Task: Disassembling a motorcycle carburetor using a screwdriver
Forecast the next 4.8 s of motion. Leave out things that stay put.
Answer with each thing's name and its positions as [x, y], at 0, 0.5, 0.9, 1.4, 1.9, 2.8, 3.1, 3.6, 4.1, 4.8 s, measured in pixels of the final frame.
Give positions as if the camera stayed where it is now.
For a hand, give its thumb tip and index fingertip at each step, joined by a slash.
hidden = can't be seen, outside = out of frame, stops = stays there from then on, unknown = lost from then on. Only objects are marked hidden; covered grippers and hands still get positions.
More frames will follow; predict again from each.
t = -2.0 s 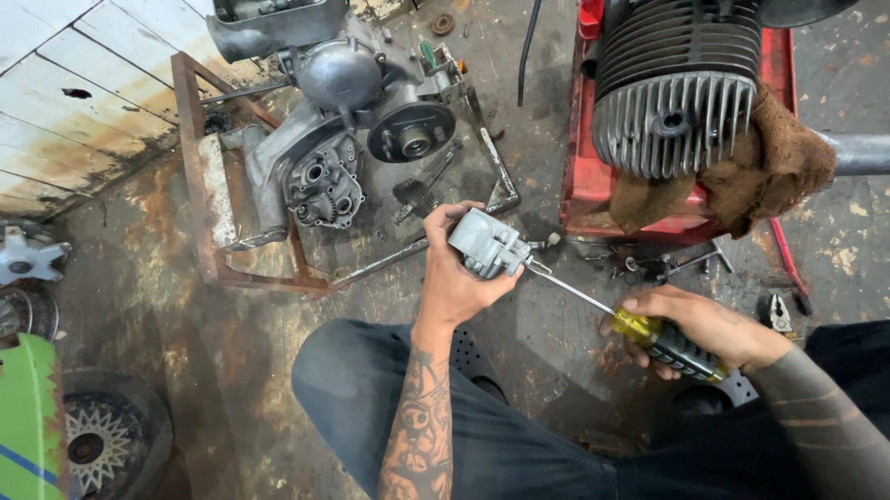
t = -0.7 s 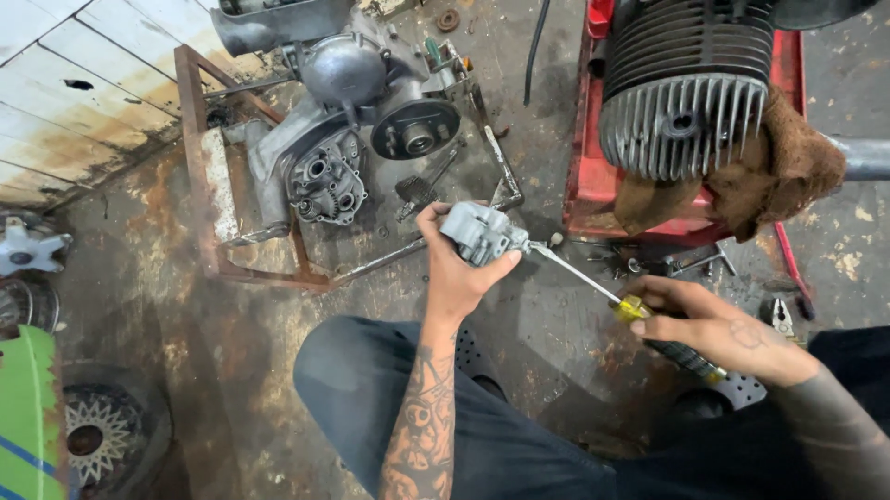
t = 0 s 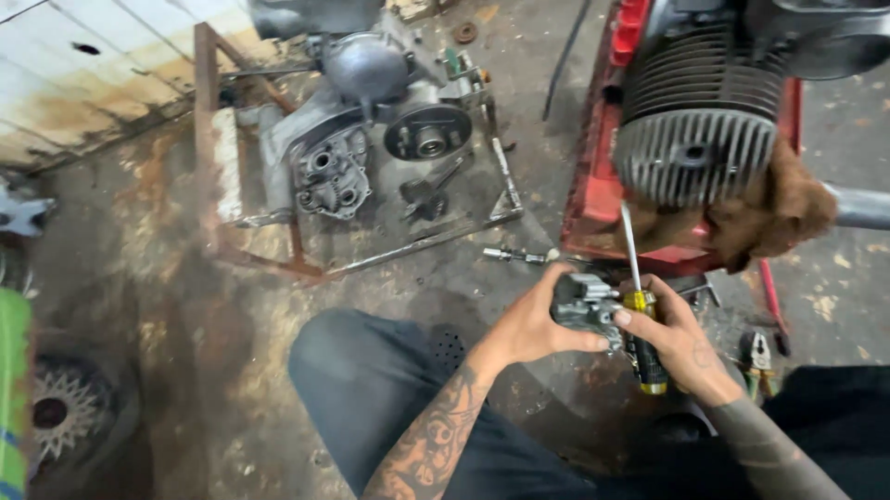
grey metal carburetor body: [585, 304] [595, 323] [597, 316] [603, 306] [561, 265] [498, 230] [502, 233] [511, 236] stops
yellow and black handled flathead screwdriver: [638, 299] [636, 311] [644, 299] [646, 314] [659, 313] [599, 388] [604, 378] [616, 374] [621, 370] [614, 357]
left hand: [608, 350]/[584, 276] [600, 369]/[581, 290] [606, 362]/[582, 275] [633, 363]/[599, 265] [574, 300]/[547, 249] [520, 261]/[481, 212] [524, 265]/[487, 213] [532, 273]/[493, 213] [533, 273]/[494, 213] [534, 264]/[492, 212]
right hand: [611, 318]/[619, 294] [600, 338]/[617, 284] [601, 319]/[613, 280] [641, 307]/[628, 292] [658, 323]/[637, 297] [595, 397]/[554, 336] [602, 388]/[564, 328] [612, 381]/[568, 327] [613, 388]/[580, 332] [608, 376]/[602, 303]

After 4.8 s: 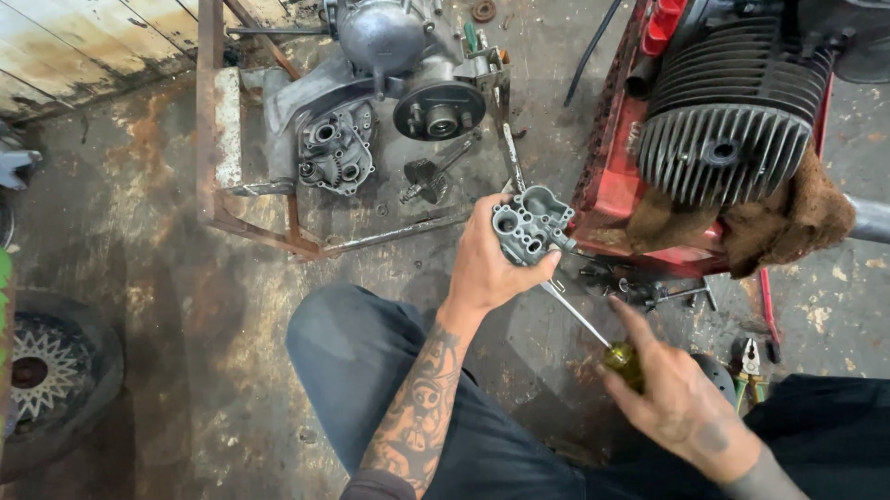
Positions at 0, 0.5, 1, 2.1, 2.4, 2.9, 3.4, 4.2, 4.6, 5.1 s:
yellow and black handled flathead screwdriver: [622, 357] [630, 355] [637, 353] [622, 352] [634, 363] [639, 367] [639, 368] [632, 360] stops
right hand: [614, 376]/[613, 303] [641, 363]/[614, 371] [650, 358]/[624, 373] [620, 377]/[620, 350] [642, 386]/[630, 359] [646, 378]/[628, 357] [647, 377]/[628, 361] [630, 387]/[629, 332] [627, 386]/[650, 341] [632, 390]/[651, 360]

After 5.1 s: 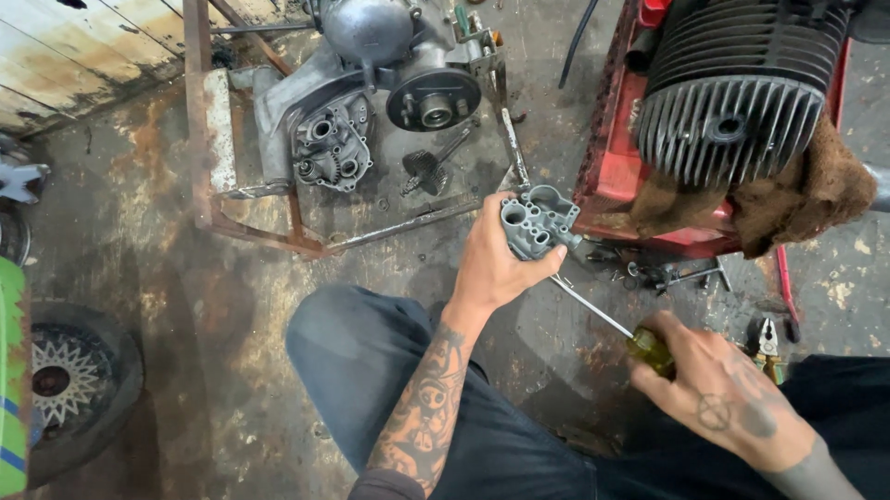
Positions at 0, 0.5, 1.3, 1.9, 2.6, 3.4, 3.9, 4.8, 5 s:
yellow and black handled flathead screwdriver: [644, 344] [638, 346] [638, 343] [636, 344] [639, 341] [642, 338] [650, 337] [656, 339] [661, 336]
right hand: [643, 374]/[662, 341] [668, 378]/[648, 351] [634, 376]/[649, 332] [632, 371]/[661, 352] [635, 358]/[647, 359] [646, 375]/[661, 325] [656, 364]/[673, 319] [658, 360]/[681, 316] [655, 363]/[682, 312]

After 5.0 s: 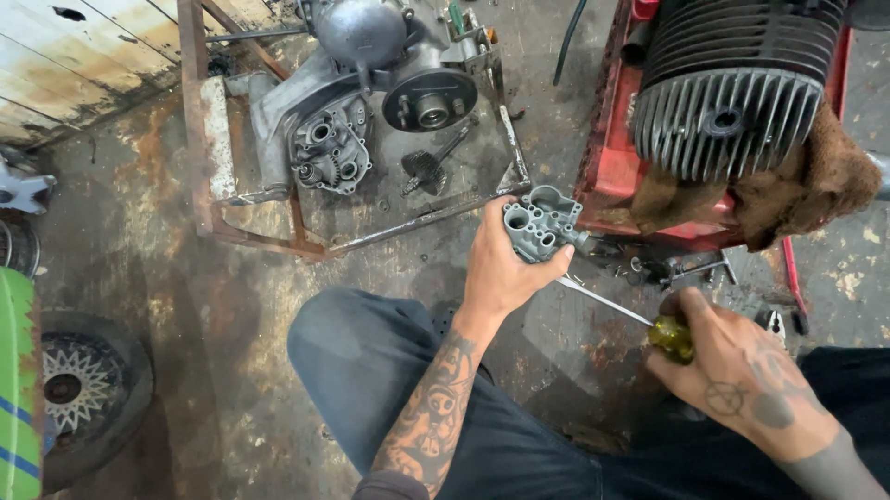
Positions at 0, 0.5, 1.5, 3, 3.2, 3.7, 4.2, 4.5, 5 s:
grey metal carburetor body: [542, 224] [540, 222] [533, 220] [561, 254] [564, 260] [573, 267] stops
yellow and black handled flathead screwdriver: [665, 332] [659, 340] [651, 326] [623, 320] [621, 316] [615, 318] [614, 311] stops
left hand: [564, 254]/[519, 202] [563, 253]/[517, 203] [558, 245]/[513, 207] [593, 273]/[545, 246] [600, 273]/[552, 252] [606, 279]/[557, 265] [600, 275]/[561, 269] [601, 275]/[561, 270] [600, 283]/[558, 272]
right hand: [659, 359]/[686, 307] [657, 359]/[684, 324] [644, 340]/[641, 293] [588, 310]/[585, 292] [584, 309]/[590, 293] [588, 322]/[598, 298] [590, 311]/[598, 296] [588, 311]/[599, 298] [595, 317]/[605, 295]

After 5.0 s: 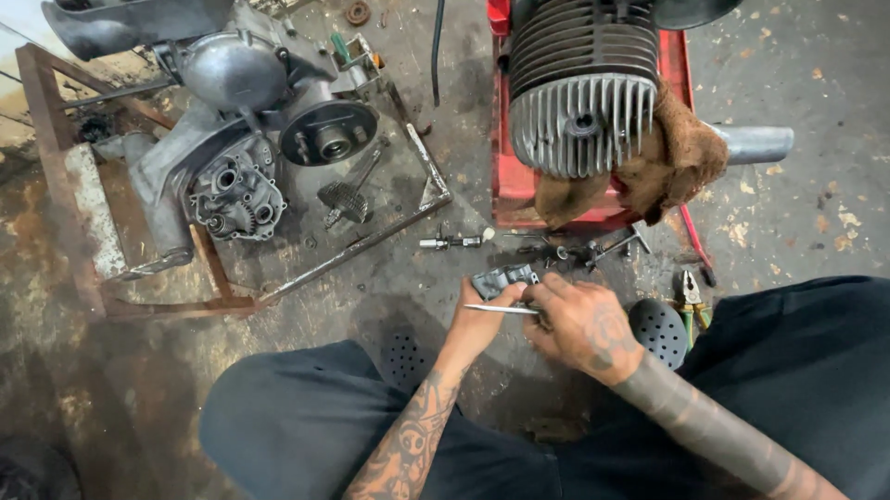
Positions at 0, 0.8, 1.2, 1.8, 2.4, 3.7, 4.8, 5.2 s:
grey metal carburetor body: [502, 282] [454, 300] [445, 301] [383, 275] [388, 264] [377, 269] [385, 273] [389, 273]
yellow and black handled flathead screwdriver: [548, 314] [588, 269] [569, 269] [568, 267] [540, 302] [560, 366] [554, 362] [554, 361]
left hand: [531, 289]/[494, 284] [459, 295]/[449, 308] [450, 295]/[443, 311] [386, 264]/[387, 278] [402, 293]/[370, 246] [406, 299]/[350, 250] [412, 303]/[366, 254] [413, 305]/[367, 253]
right hand: [532, 324]/[537, 301] [579, 279]/[584, 270] [565, 276]/[569, 273] [555, 271]/[560, 258] [543, 314]/[508, 273] [571, 347]/[507, 325] [565, 343]/[502, 325] [564, 342]/[505, 325]

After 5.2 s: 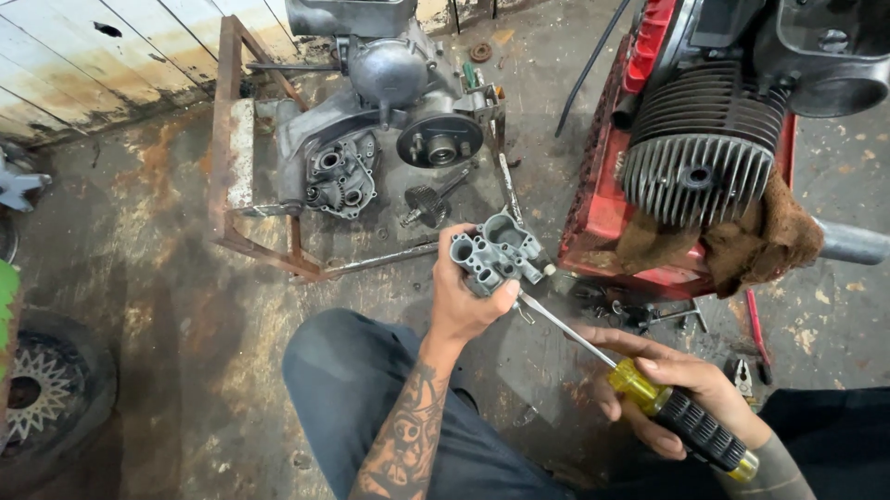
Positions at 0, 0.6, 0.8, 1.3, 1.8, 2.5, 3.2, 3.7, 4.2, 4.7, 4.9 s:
grey metal carburetor body: [495, 254] [498, 260] [497, 261] [504, 262] [507, 261] [503, 258] [507, 257] [507, 258] [519, 267] [509, 258] [510, 259]
yellow and black handled flathead screwdriver: [626, 374] [629, 375] [625, 382] [616, 382] [603, 367] [614, 360] [619, 359] [621, 351] [632, 357] [623, 366] [622, 364]
left hand: [509, 287]/[479, 233] [510, 293]/[484, 238] [512, 295]/[483, 242] [518, 295]/[488, 242] [522, 291]/[490, 243] [517, 283]/[491, 242] [523, 284]/[494, 242] [523, 284]/[493, 242] [535, 293]/[505, 250] [524, 284]/[495, 244] [524, 285]/[495, 246]
right hand: [645, 355]/[580, 333] [649, 365]/[586, 339] [642, 372]/[582, 342] [598, 406]/[567, 344] [607, 389]/[596, 364] [635, 376]/[619, 344] [631, 379]/[614, 346] [618, 377]/[626, 339] [628, 369]/[647, 341] [619, 387]/[596, 326] [617, 385]/[595, 325]

